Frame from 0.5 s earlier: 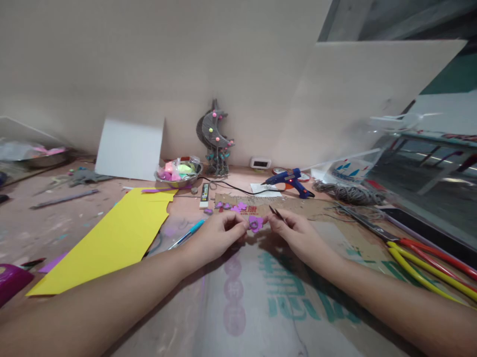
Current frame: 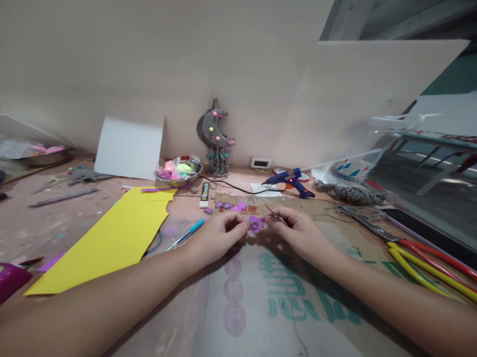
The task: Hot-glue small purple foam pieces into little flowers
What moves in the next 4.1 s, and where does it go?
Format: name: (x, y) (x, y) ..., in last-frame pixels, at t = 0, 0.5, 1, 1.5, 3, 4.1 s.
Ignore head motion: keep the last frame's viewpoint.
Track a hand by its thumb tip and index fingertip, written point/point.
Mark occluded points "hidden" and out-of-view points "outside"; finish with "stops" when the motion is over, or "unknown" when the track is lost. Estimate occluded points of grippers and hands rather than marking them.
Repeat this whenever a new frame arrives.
purple foam flower: (256, 224) (253, 225) (249, 221) (251, 222) (252, 222) (264, 239)
pink thread snips: (277, 215) (274, 217) (263, 219) (262, 221) (270, 196) (261, 204)
short gray yarn strand: hidden hidden hidden hidden (274, 228) (261, 222)
left hand: (250, 224)/(244, 235) (251, 227)/(245, 235) (249, 224)/(242, 232) (250, 226)/(243, 233) (251, 224)/(243, 232) (259, 240)/(257, 245)
right hand: (265, 218)/(267, 226) (266, 221)/(260, 215) (267, 226)/(261, 218) (266, 226)/(261, 222) (285, 203)/(273, 187) (272, 211)/(268, 216)

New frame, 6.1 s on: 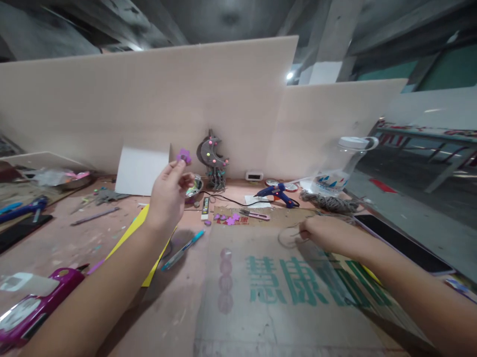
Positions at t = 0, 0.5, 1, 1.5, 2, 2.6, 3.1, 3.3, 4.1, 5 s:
purple foam flower: (184, 157) (251, 225) (250, 231) (253, 234) (252, 234) (252, 233) (257, 251) (252, 262) stops
left hand: (186, 161)/(186, 165) (249, 230)/(250, 234) (246, 234)/(248, 240) (248, 236)/(251, 242) (248, 236)/(250, 243) (247, 234)/(249, 241) (253, 253)/(252, 261) (243, 240)/(240, 242) (258, 205)/(255, 210) (243, 191)/(242, 197)
right hand: (307, 235)/(309, 242) (281, 221)/(276, 226) (274, 218)/(273, 217) (273, 221)/(272, 219) (278, 199)/(280, 206) (279, 203)/(286, 208) (261, 209)/(264, 211) (261, 204)/(261, 207) (267, 191)/(268, 196) (248, 205)/(246, 207)

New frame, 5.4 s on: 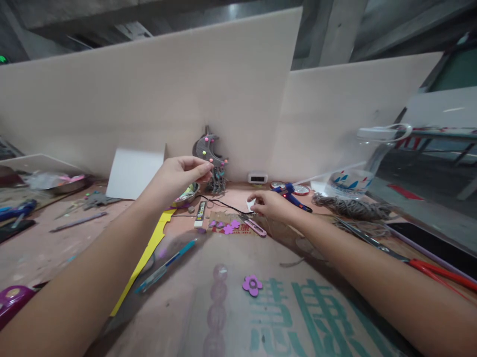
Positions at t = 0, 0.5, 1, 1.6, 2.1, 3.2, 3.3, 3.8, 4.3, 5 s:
left hand: (213, 167)/(210, 174) (238, 186)/(247, 189) (238, 200)/(240, 205) (168, 134)/(175, 133) (234, 197)/(242, 177) (213, 187)/(212, 198) (205, 187)/(205, 197) (208, 189)/(211, 165) (259, 217)/(258, 232) (251, 224)/(260, 200)
right hand: (252, 207)/(246, 203) (238, 184)/(232, 195) (236, 202)/(228, 196) (245, 231)/(244, 244) (235, 197)/(227, 179) (289, 134)/(287, 153) (289, 134)/(288, 148) (253, 207)/(260, 212) (261, 218)/(256, 223) (263, 220)/(250, 211)

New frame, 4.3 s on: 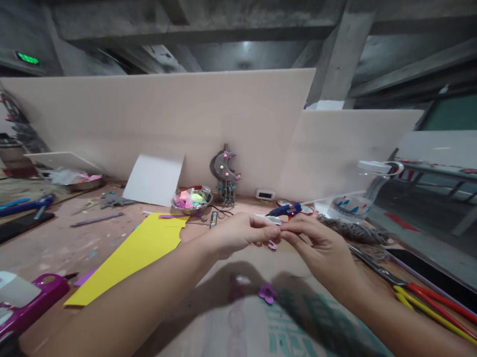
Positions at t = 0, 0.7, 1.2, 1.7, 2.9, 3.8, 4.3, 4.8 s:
purple foam flower: (268, 294) (268, 294) (268, 294) (266, 293) (271, 271) (269, 266) (267, 264) (262, 262)
blue hot glue gun: (288, 210) (288, 210) (288, 210) (288, 210) (288, 210) (288, 209) (295, 206) (311, 263)
left hand: (286, 230)/(281, 243) (280, 235)/(282, 216) (239, 232)/(235, 217) (263, 284)/(262, 276) (267, 270)/(270, 276) (263, 261)/(265, 271) (261, 260)/(260, 269) (258, 260)/(257, 268)
right hand: (283, 231)/(278, 235) (285, 234)/(276, 224) unknown

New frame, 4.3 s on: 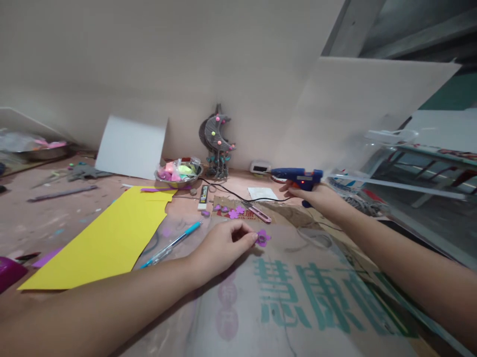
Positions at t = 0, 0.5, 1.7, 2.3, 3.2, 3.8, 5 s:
blue hot glue gun: (298, 177) (318, 236) (310, 248) (310, 247) (312, 246) (312, 245) hidden
right hand: (287, 190)/(283, 189) (304, 245)/(297, 247) (299, 253)/(289, 240) (290, 254)/(299, 255) (295, 254)/(301, 256) (296, 251)/(304, 253) unknown

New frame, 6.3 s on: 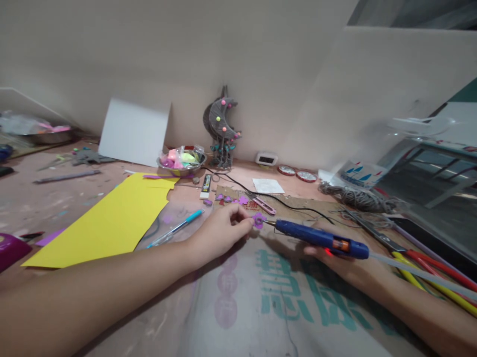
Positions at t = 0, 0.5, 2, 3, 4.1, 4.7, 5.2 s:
purple foam flower: (258, 221) (260, 224) (263, 236) (262, 242) (265, 235) stops
blue hot glue gun: (315, 198) (312, 166) (292, 178) stops
left hand: (254, 222)/(249, 227) (255, 223)/(251, 230) (258, 233)/(260, 236) (257, 236)/(268, 239) (265, 238)/(270, 238) (265, 234)/(268, 242) (261, 232)/(267, 238)

